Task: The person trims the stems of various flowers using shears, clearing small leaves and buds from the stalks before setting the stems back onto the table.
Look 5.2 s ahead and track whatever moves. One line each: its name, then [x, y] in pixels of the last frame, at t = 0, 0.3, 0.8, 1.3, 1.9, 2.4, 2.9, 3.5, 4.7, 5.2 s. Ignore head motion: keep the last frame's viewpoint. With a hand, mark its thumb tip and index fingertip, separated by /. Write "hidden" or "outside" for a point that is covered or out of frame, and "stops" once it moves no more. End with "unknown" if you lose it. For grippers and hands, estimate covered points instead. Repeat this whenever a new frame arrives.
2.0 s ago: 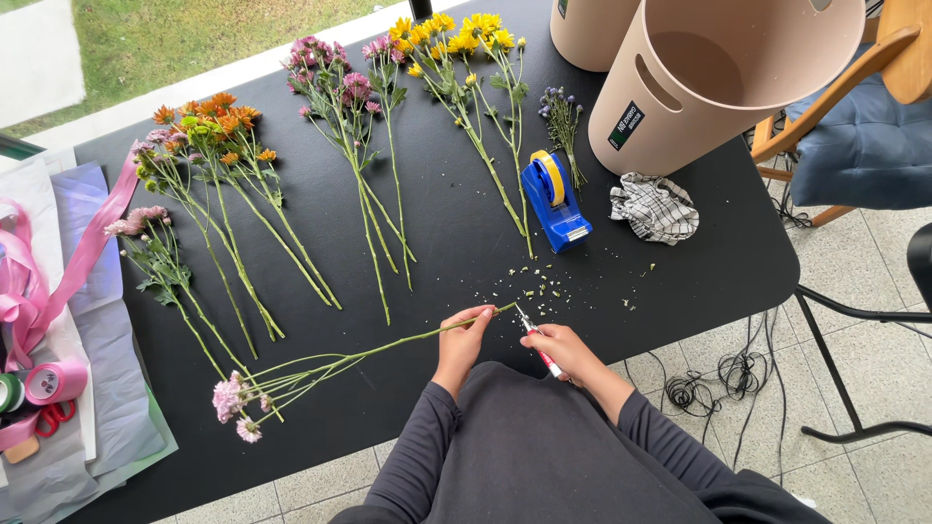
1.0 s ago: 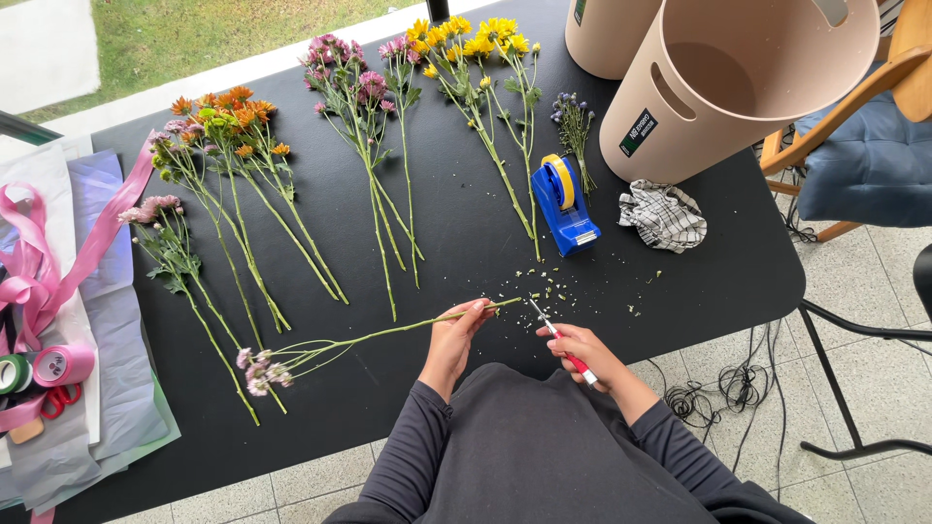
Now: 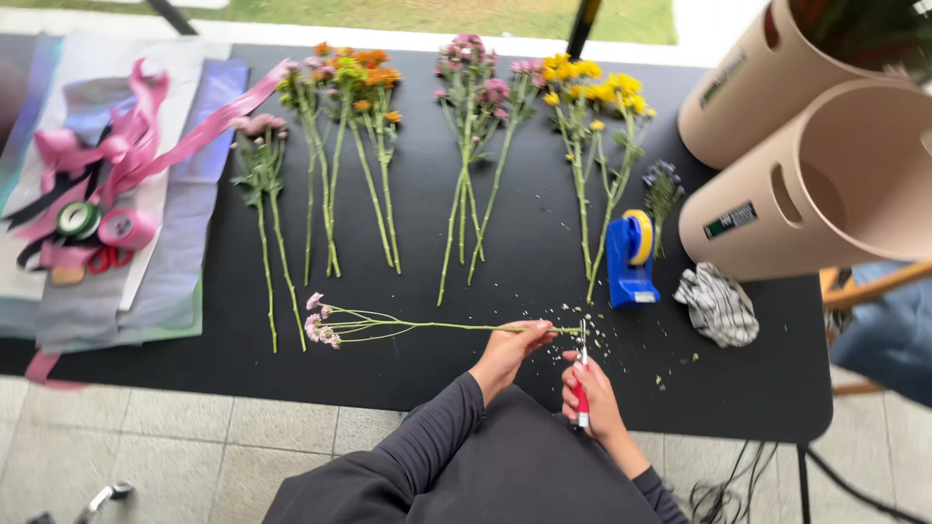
red-handled shears: [582, 376] [567, 370] [503, 347] [442, 357] [413, 335] [412, 345] [412, 361] [462, 310] [550, 361] [559, 367]
branched pale pink flower stem: [437, 325] [414, 277] [326, 200] [316, 160] [312, 167] stops
leafy pale pink flower stem: [264, 237] [264, 237] [264, 237] [264, 237] [290, 239] [261, 235] [233, 218] [338, 281] [432, 340] [448, 320]
leafy pale pink flower stem: [280, 237] [280, 237] [280, 237] [280, 237] [294, 238] [265, 234] [242, 217] [344, 267] [367, 277] [367, 277]
left hand: [547, 326]/[552, 325] [513, 341]/[510, 337] [355, 292]/[357, 298] [335, 243]/[327, 249] [306, 277]/[303, 277] [289, 281]/[301, 297] [289, 264]/[299, 284] [404, 303]/[431, 304] [539, 327]/[544, 324] [543, 318]/[547, 317]
right hand: [574, 364]/[564, 356] [556, 355]/[555, 347] [490, 338]/[494, 328] [429, 342]/[439, 335] [398, 322]/[414, 316] [399, 330]/[411, 325] [392, 357]/[407, 320] [462, 293]/[461, 288] [551, 345]/[550, 330] [553, 353]/[550, 339]

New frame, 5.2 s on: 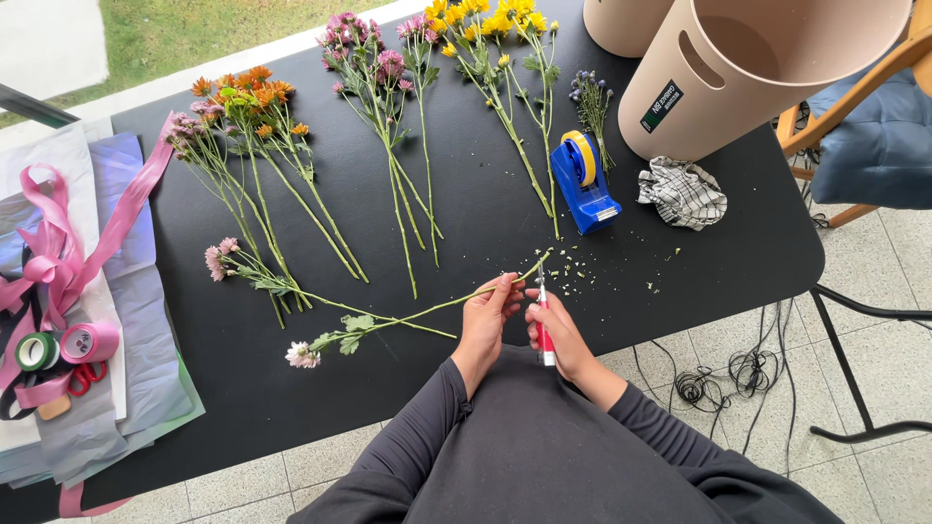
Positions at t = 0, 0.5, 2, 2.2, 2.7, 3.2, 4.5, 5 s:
red-handled shears: [543, 316] [529, 316] [542, 306] [544, 305] [537, 310] [551, 316] [530, 330] [470, 342]
leafy pale pink flower stem: [419, 314] [418, 316] [415, 346] [415, 338] [404, 347] [389, 329] [281, 211] [253, 184]
left hand: [510, 276]/[516, 273] [519, 274]/[521, 269] [504, 280]/[518, 263] [508, 281]/[523, 267] [504, 281]/[517, 270] [479, 278]/[494, 272] [355, 318]/[356, 309] [326, 276]/[321, 273]
right hand: [531, 307]/[526, 293] [517, 306]/[515, 299] [538, 289]/[527, 286] [538, 287]/[528, 284] [527, 294]/[521, 293] [538, 315]/[531, 297] [514, 346]/[541, 310] [455, 351]/[482, 317]

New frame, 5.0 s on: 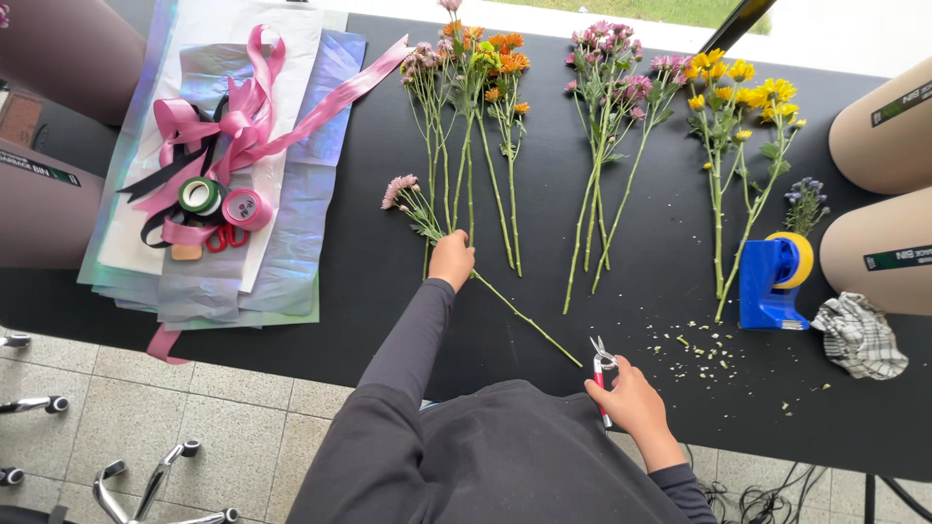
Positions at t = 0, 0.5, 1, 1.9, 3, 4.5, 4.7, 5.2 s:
red-handled shears: [601, 378] [564, 376] [567, 369] [684, 379] [688, 375] [728, 421] stops
leafy pale pink flower stem: [462, 138] [461, 158] stops
leafy pale pink flower stem: [481, 278] [473, 281] [447, 277] [522, 332] [585, 376] [573, 347] stops
left hand: [472, 248]/[466, 243] [509, 319]/[515, 309] [515, 340]/[502, 331] [597, 348]/[603, 342] [645, 363]/[649, 353] [668, 366]/[673, 361] [668, 366]/[673, 361] [659, 367]/[668, 364]
right hand: [589, 382]/[616, 360] [546, 380]/[584, 361] [548, 372]/[578, 348] [682, 368]/[692, 354] [693, 356]/[678, 349] [720, 434]/[728, 396] [720, 434]/[727, 396] [718, 437]/[721, 399]

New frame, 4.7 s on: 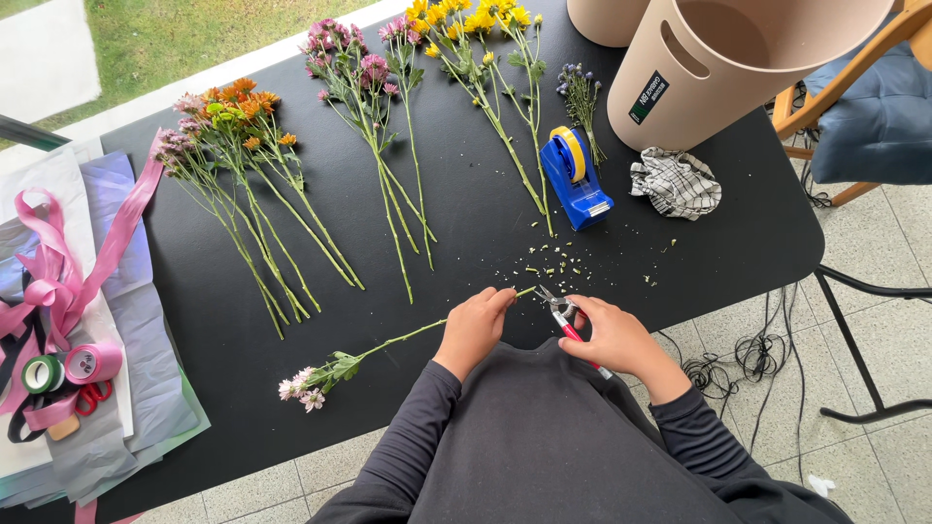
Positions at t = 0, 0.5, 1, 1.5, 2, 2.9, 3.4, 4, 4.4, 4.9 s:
red-handled shears: [569, 327] [571, 329] [554, 307] [552, 329] [543, 321] [536, 326] [552, 330] [557, 305] [590, 299] [708, 255]
leafy pale pink flower stem: [408, 336] [406, 334] [372, 341] [391, 343] [394, 343] [401, 348] [398, 346] [400, 308] [384, 327] [366, 315]
left hand: [507, 304]/[513, 297] [504, 308]/[512, 301] [495, 312]/[505, 301] [488, 309]/[494, 303] [487, 305]/[494, 300] [494, 302]/[500, 299] [492, 303]/[497, 298] [502, 328]/[517, 321] [472, 307]/[482, 297] [439, 291]/[462, 262]
right hand: [561, 346]/[567, 304] [562, 349]/[566, 308] [543, 313]/[562, 305] [542, 348]/[546, 312] [531, 335]/[539, 307] [524, 330]/[520, 307] [543, 344]/[541, 310] [542, 317]/[564, 297] [578, 313]/[616, 273] [687, 253]/[746, 241]

